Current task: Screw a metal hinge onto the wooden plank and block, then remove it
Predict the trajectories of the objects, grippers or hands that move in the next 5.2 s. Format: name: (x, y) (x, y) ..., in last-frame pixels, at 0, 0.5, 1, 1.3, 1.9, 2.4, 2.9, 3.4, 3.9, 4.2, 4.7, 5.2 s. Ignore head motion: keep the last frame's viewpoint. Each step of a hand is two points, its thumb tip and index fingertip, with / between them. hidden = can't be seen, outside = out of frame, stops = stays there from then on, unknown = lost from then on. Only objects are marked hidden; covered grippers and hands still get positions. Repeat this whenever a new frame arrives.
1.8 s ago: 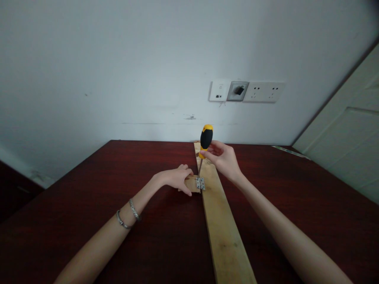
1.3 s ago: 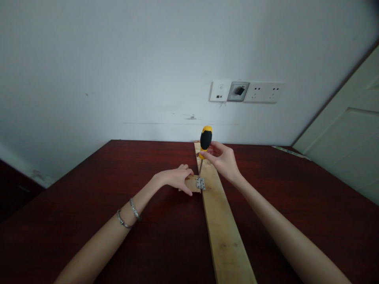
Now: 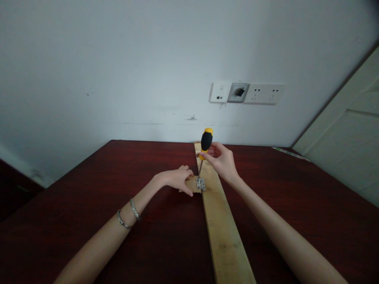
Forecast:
right hand: (200, 153)/(204, 146) (203, 150)/(209, 146) (202, 152)/(206, 147) (202, 151)/(208, 148) (207, 150)/(213, 127) (204, 146)/(216, 126) (203, 148)/(205, 129) (199, 147)/(197, 130) (200, 147)/(197, 130) (197, 150)/(198, 133) stops

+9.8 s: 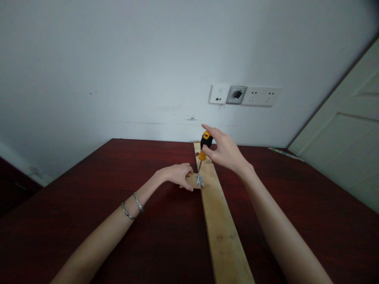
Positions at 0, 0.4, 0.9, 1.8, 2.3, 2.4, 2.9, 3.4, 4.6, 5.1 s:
right hand: (203, 145)/(200, 126) (203, 146)/(200, 126) (202, 147)/(200, 126) (202, 146)/(198, 128) (203, 147)/(198, 130) (201, 147)/(198, 131) (201, 149)/(197, 132) (201, 148)/(195, 132) (196, 145)/(200, 131) (201, 144)/(199, 130)

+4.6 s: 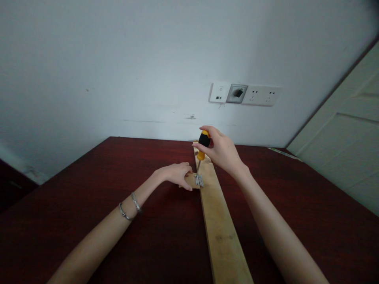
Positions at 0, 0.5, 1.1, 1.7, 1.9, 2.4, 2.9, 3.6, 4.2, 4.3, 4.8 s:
yellow and black screwdriver: (203, 148) (204, 147) (205, 147) (211, 143) (211, 143) (217, 141) (220, 142) (220, 143) (216, 144) (212, 146) (207, 149)
left hand: (192, 192)/(190, 177) (192, 192)/(190, 178) (192, 192)/(191, 177) (192, 192)/(190, 177) (192, 193)/(191, 177) (190, 197)/(192, 176) (195, 177)/(195, 174) stops
right hand: (196, 145)/(200, 130) (201, 144)/(199, 129) (204, 144)/(201, 128) (211, 140)/(208, 122) (210, 140)/(208, 123) (217, 136)/(215, 120) (220, 137)/(217, 121) (219, 137)/(217, 122) (215, 139)/(214, 124) (212, 141)/(210, 126) (207, 145)/(203, 132)

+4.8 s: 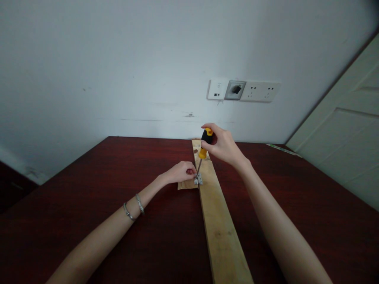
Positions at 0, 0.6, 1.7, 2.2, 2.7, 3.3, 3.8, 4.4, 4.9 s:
yellow and black screwdriver: (205, 146) (206, 146) (207, 146) (216, 141) (220, 140) (220, 140) (211, 144) (204, 148) (203, 149)
small metal screw: (197, 175) (197, 175) (194, 170) (153, 153) (147, 161) stops
left hand: (194, 176)/(195, 175) (194, 177)/(195, 176) (191, 168)/(192, 167) (152, 151)/(152, 152) (147, 159)/(147, 161) (149, 161)/(147, 164) (187, 188)/(188, 163) (192, 194)/(195, 174) (192, 194)/(195, 176)
right hand: (204, 142)/(201, 130) (206, 142)/(203, 131) (207, 142)/(204, 129) (217, 136)/(214, 122) (220, 134)/(218, 120) (220, 134)/(219, 119) (211, 139)/(209, 123) (201, 144)/(198, 127) (201, 145)/(196, 129)

